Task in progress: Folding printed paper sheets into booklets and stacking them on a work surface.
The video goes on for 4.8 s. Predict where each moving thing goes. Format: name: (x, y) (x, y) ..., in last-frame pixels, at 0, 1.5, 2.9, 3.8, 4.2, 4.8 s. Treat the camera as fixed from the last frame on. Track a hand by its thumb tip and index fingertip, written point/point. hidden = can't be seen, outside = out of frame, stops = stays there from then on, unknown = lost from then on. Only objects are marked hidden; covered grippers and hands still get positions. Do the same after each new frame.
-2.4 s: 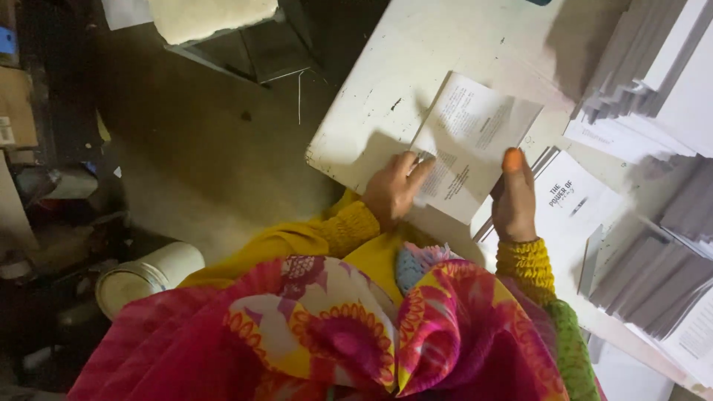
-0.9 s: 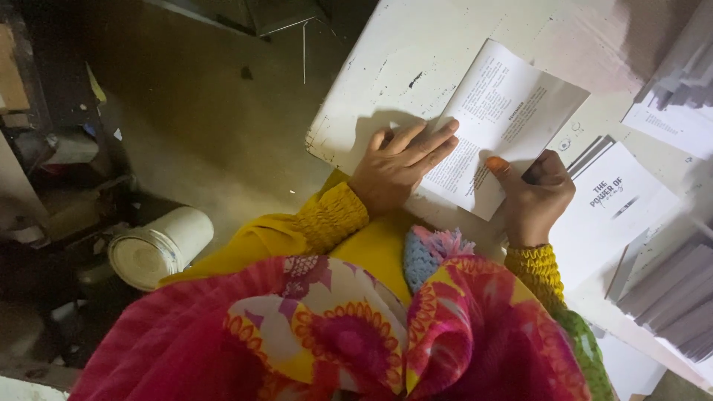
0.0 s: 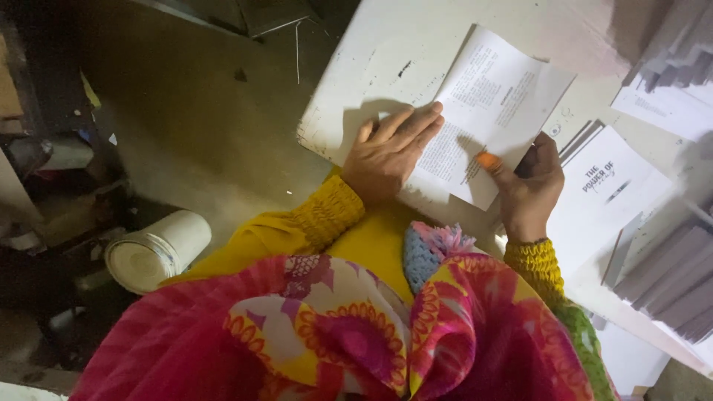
folded sheet printed with text columns: (486, 120) (492, 116) (470, 129) (479, 114) (484, 120) (490, 132)
flat grey ruler-like creasing strip: (621, 251) (621, 251) (621, 251) (621, 251) (621, 251) (600, 254)
left hand: (418, 146)/(442, 119) (426, 176)/(444, 121) (429, 158)/(425, 146) (439, 71)/(472, 43) (439, 114)/(478, 45) (420, 149)/(481, 55)
right hand: (473, 153)/(515, 128) (449, 174)/(435, 136) (452, 164)/(450, 54) (446, 180)/(414, 122) (401, 204)/(395, 167) (643, 259)/(660, 250)

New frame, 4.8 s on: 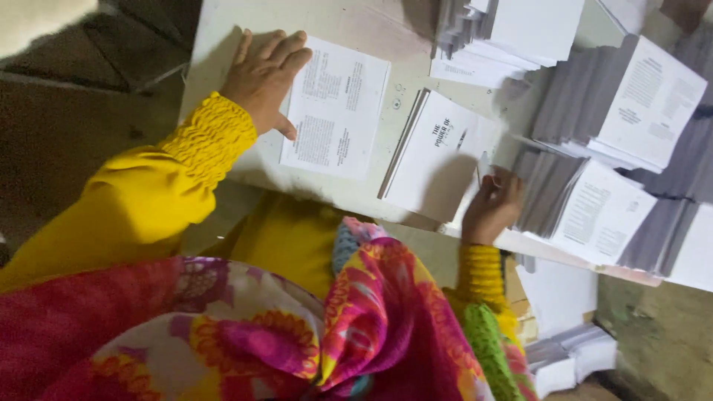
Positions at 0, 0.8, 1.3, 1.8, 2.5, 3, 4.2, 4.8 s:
folded sheet printed with text columns: (335, 108) (335, 104) (332, 113) (317, 107) (326, 101) (325, 109) (384, 138) (340, 133)
flat grey ruler-like creasing strip: (472, 192) (319, 135) (317, 69) (319, 76) (308, 161) (264, 18) stops
left hand: (290, 139)/(309, 50) (294, 170)/(302, 154) (299, 181)/(295, 158) (271, 100)/(289, 86) (270, 67)/(294, 60) (252, 138)/(262, 110) (361, 143)/(346, 120) (314, 141)/(311, 130)
right hand: (490, 180)/(495, 169) (315, 143)/(317, 125) (304, 79)/(313, 72) (302, 71)/(312, 82) (282, 181)/(274, 185) (276, 20)/(297, 2) (459, 182)/(486, 175) (434, 191)/(459, 189)

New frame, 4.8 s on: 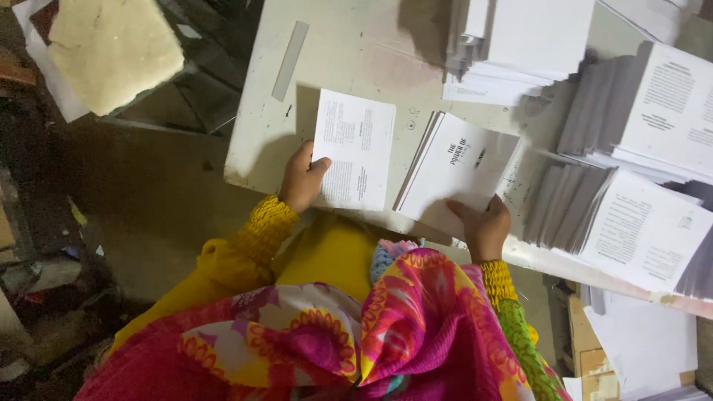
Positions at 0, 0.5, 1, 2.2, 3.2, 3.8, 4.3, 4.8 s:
small stack of folded printed sheets: (457, 175) (405, 156) (440, 171) (467, 174) (501, 212) (510, 216) (506, 217) (488, 203)
folded title sheet reading 'The Power of': (460, 176) (409, 156) (443, 173) (469, 177) (512, 232) (521, 235) (512, 236) (493, 207)
left hand: (328, 157)/(327, 149) (351, 148)/(357, 150) (378, 182)/(378, 156) (404, 192)/(414, 191) (456, 250)/(467, 242) (461, 253)/(475, 245) (461, 254)/(476, 243) (451, 242)/(457, 227)
right hand: (445, 203)/(473, 203) (412, 184)/(425, 179) (433, 201)/(448, 184) (485, 196)/(482, 172) (510, 235)/(513, 212) (511, 237)/(516, 214) (509, 234)/(514, 215) (507, 226)/(509, 200)

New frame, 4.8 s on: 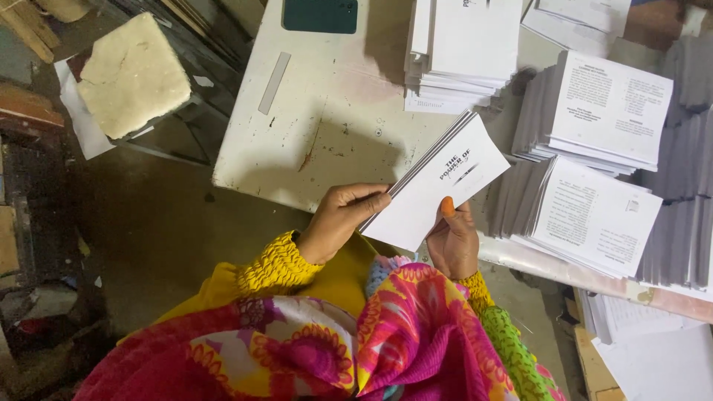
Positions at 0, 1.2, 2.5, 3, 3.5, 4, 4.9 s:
small stack of folded printed sheets: (435, 182) (427, 194) (437, 185) stops
folded title sheet reading 'The Power of': (439, 185) (426, 191) (340, 137) (324, 127) (292, 119) (289, 115) (331, 129)
left hand: (387, 196)/(395, 188) (393, 198)/(386, 194) (324, 188)/(315, 172) (289, 172)/(285, 168) (258, 159)/(236, 151) (253, 152)/(239, 153) (304, 166)/(309, 145)
right hand: (449, 197)/(451, 177) (441, 195)/(469, 191) (362, 150)/(369, 142) (330, 164)/(329, 142) (292, 164)/(283, 141) (284, 159)/(280, 134) (339, 152)/(355, 144)

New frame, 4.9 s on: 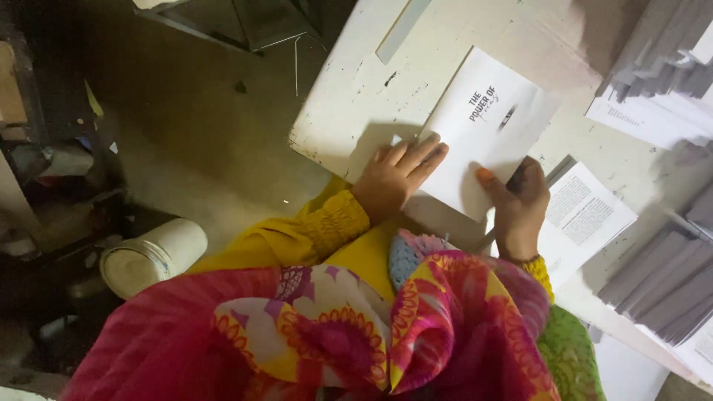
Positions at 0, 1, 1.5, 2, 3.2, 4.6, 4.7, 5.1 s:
left hand: (421, 168)/(444, 149) (422, 169)/(440, 141) (417, 169)/(443, 142) (416, 171)/(441, 142) (436, 180)/(445, 144) (427, 92)/(480, 43) (441, 81)/(495, 38) (443, 72)/(472, 69)
right hand: (483, 174)/(505, 163) (472, 173)/(493, 163) (480, 174)/(497, 167) (477, 180)/(503, 163) (468, 196)/(539, 155) (472, 103)/(478, 47) (474, 114)/(469, 52) (444, 139)/(449, 109)

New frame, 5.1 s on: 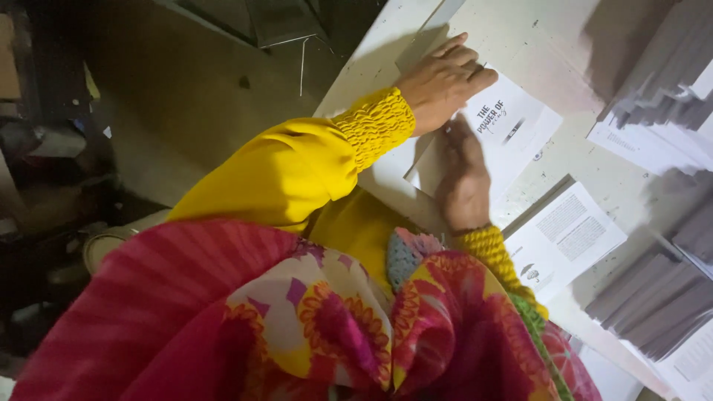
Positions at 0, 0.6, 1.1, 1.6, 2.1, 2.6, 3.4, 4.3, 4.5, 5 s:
small stack of folded printed sheets: (555, 239) (555, 239) (555, 239) (555, 239) (555, 239) (555, 239) (555, 239) (555, 239) (583, 255) (594, 277)
folded title sheet reading 'The Power of': (485, 143) (485, 152) (505, 128) (469, 156) (481, 135) (480, 144) (481, 139) (495, 150) (497, 153) (580, 263)
flat grey ruler-like creasing strip: (430, 32) (430, 32) (431, 20) (448, 57) (447, 143) (520, 62) (434, 194) (435, 34) stops
left hand: (457, 82)/(485, 82) (424, 165)/(485, 86) (424, 179)/(424, 174) (409, 188)/(417, 174) (402, 196)/(414, 182) (405, 189)/(415, 174) (440, 95)/(466, 93) (462, 149)/(453, 130) (460, 149)/(457, 135) (528, 243)/(530, 210)
right hand: (454, 146)/(461, 118) (395, 213)/(394, 198) (432, 17)/(455, 12) (445, 74)/(447, 42) (429, 140)/(436, 143) (510, 56)/(512, 50) (386, 209)/(393, 196) (500, 187)/(514, 166) (613, 257)/(627, 248) (568, 293)/(644, 303)

